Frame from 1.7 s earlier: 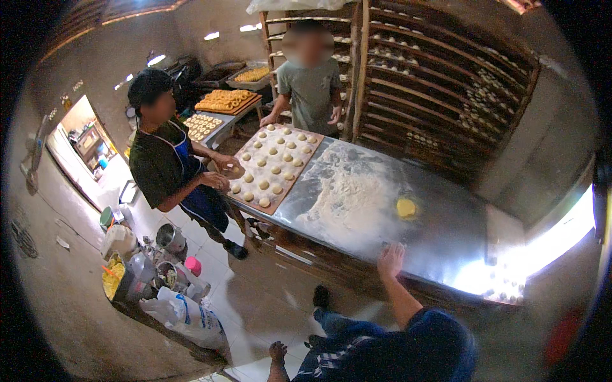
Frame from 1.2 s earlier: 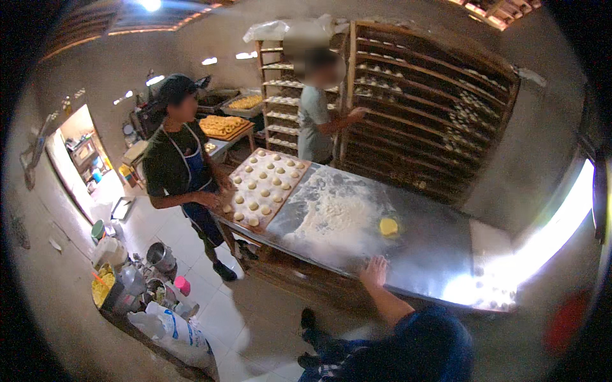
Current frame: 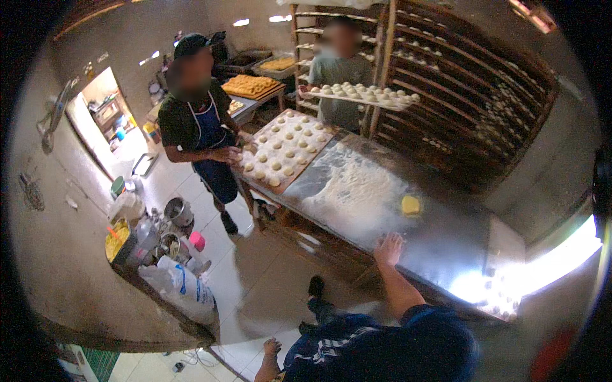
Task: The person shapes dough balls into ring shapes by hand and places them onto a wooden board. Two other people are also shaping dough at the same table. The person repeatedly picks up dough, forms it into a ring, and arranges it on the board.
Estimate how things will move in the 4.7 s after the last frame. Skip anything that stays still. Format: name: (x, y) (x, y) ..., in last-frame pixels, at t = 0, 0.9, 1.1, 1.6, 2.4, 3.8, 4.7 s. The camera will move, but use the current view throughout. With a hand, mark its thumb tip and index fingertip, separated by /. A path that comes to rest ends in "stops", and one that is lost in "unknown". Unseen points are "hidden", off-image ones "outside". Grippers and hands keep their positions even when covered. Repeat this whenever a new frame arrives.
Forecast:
dark stained wooden board: hidden hidden hidden hidden hidden (251, 285) (285, 218)
left hand: (279, 336)/(279, 336) (280, 342)/(282, 343) (287, 340)/(285, 339) (293, 277)/(294, 279) (312, 229)/(314, 232) (198, 334)/(207, 330) (229, 266)/(232, 267)
right hand: (381, 241)/(391, 235) (383, 239)/(392, 234) (383, 239)/(393, 232) (384, 243)/(394, 238) (382, 248)/(390, 243) (302, 300)/(307, 302) (343, 272)/(336, 281)

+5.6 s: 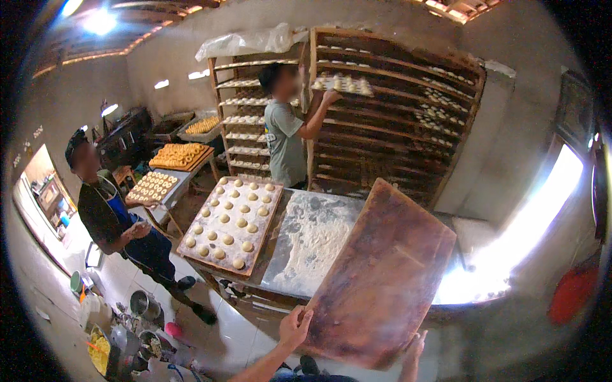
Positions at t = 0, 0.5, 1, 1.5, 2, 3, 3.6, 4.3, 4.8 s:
dark stained wooden board: (381, 275) (393, 270) (362, 262) (260, 218) (220, 212) (226, 210) (224, 212) (230, 226) (289, 282)
left hand: (311, 312)/(305, 313) (331, 304)/(323, 299) (309, 301)/(299, 292) (222, 254)/(219, 251) (185, 232)/(183, 232) (217, 224)/(214, 211) (212, 237)/(206, 221) (192, 247)/(180, 240) (237, 318)/(234, 320)
right hand: (423, 331)/(415, 331) (435, 318)/(426, 316) (415, 305)/(405, 309) (329, 264)/(327, 269) (264, 238)/(268, 242) (227, 234)/(230, 220) (227, 240)/(233, 227) (264, 265)/(270, 258) (358, 336)/(351, 334)

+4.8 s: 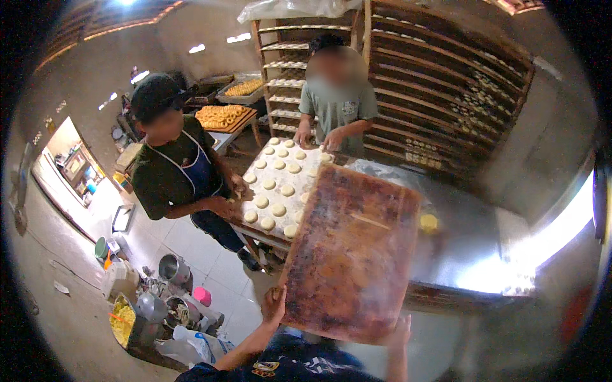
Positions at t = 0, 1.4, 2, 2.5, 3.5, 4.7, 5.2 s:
dark stained wooden board: (350, 253) (321, 337) (328, 275) (317, 278) (317, 278) (317, 278) hidden
pale dough piece: (278, 210) (278, 210) (278, 210) (278, 210) (278, 210) (277, 208) (346, 214)
pale dough piece: (299, 216) (299, 216) (299, 216) (299, 216) (298, 223) (373, 225) (373, 225)
pale dough piece: (291, 231) (291, 231) (291, 231) (291, 231) (293, 234) (353, 233) (353, 233)
pale dough piece: (268, 223) (268, 223) (268, 223) (268, 223) (268, 223) (269, 228) (331, 238)
left hand: (285, 289)/(280, 290) (257, 353)/(257, 350) (265, 362)/(263, 358) (278, 354)/(274, 352) (295, 237)/(286, 232) (267, 231)/(261, 225) (332, 240)/(328, 234)
right hand: (404, 314)/(395, 312) (362, 361)/(355, 369) (364, 290)/(365, 291) (385, 356)/(388, 357) (296, 226)/(302, 217) (281, 215)/(284, 209) (343, 220)/(350, 213)

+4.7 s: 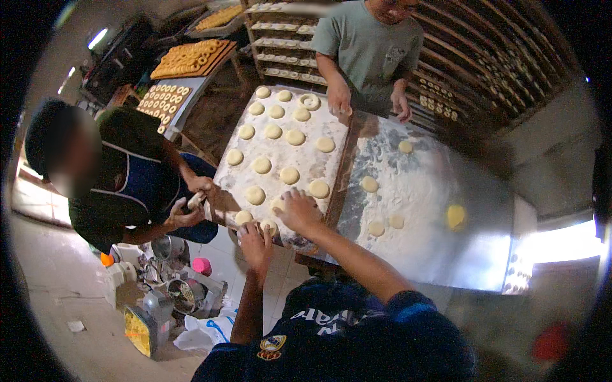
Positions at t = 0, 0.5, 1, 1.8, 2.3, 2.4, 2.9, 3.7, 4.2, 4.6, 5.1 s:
pale dough piece: (277, 205) (368, 206) (374, 214) (398, 227) (429, 239) (419, 245) (410, 253) (435, 255) (429, 255) (405, 257) (353, 258)
pale dough piece: (269, 227) (349, 240) (368, 242) stops
left hand: (267, 231)/(258, 223) (350, 243)/(345, 235) (363, 220)/(358, 215) (395, 228)/(391, 219) (411, 230)/(413, 223) (410, 229)/(407, 228) (395, 228)/(397, 239) (425, 230)/(424, 237) (426, 236)/(421, 236) (390, 243)/(394, 245) (345, 254)/(341, 249)
right hand: (282, 209)/(286, 198) (362, 208)/(371, 199) (375, 215)/(383, 207) (394, 230)/(403, 224) (434, 224)/(421, 228) (427, 229)/(413, 229) (416, 236)/(400, 252) (446, 241)/(423, 248) (430, 237)/(417, 247) (411, 238)/(404, 250) (353, 242)/(348, 254)

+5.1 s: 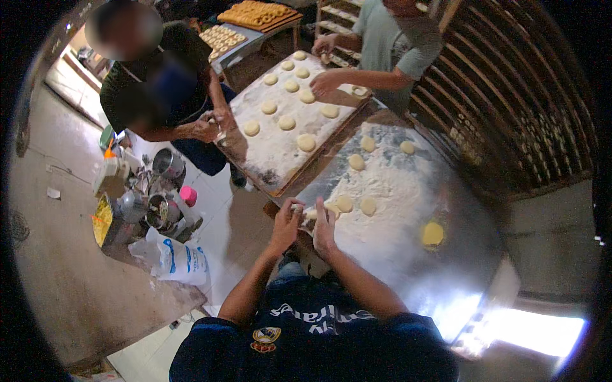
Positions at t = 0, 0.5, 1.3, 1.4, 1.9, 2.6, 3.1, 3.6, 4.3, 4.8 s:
pale dough piece: (308, 215) (271, 179) stops
pale dough piece: (368, 205) (368, 205) (356, 212) (361, 216) (396, 223) (382, 230) (344, 210) (266, 167) (252, 160) (248, 158)
pale dough piece: (306, 142) (306, 142) (306, 142) (306, 142) (306, 142) (306, 142) (306, 142) (306, 142) (305, 141) (342, 181)
left hand: (302, 208)/(302, 204) (261, 172)/(260, 167) (323, 198)/(321, 191) (355, 211)/(353, 205) (394, 218)/(395, 211) (379, 206)/(376, 204) (337, 198)/(337, 201) (264, 169)/(263, 160) (248, 157)/(244, 148) (301, 134)/(295, 130)
right hand: (315, 202)/(307, 213) (305, 174)/(310, 168) (358, 212)/(365, 210) (361, 219)/(369, 215) (411, 219)/(405, 216) (401, 217)/(391, 213) (353, 202)/(346, 210) (269, 166)/(271, 166) (315, 152)/(322, 148) (341, 186)/(352, 184)

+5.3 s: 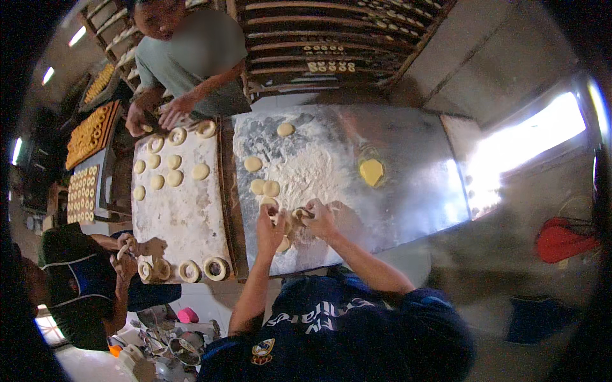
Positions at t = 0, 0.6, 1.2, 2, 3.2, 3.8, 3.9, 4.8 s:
pale dough piece: (283, 227) (283, 227) (283, 227) (283, 227) (282, 244) (317, 210) (322, 208) (320, 226)
pale dough piece: (301, 216) (345, 209) (337, 230) (261, 253) (209, 235) stops
left hand: (283, 212)/(276, 208) (339, 202)/(335, 192) (321, 206)/(319, 216) (245, 241)/(249, 240) (232, 240)/(228, 236) (315, 208)/(307, 203) (317, 204)/(308, 195) (304, 205)/(299, 208)
right hand: (305, 215)/(309, 208) (340, 195)/(340, 197) (337, 200)/(333, 216) (255, 237)/(263, 249) (288, 235)/(287, 220) (317, 205)/(320, 200) (322, 201)/(324, 198) (316, 200)/(310, 213)

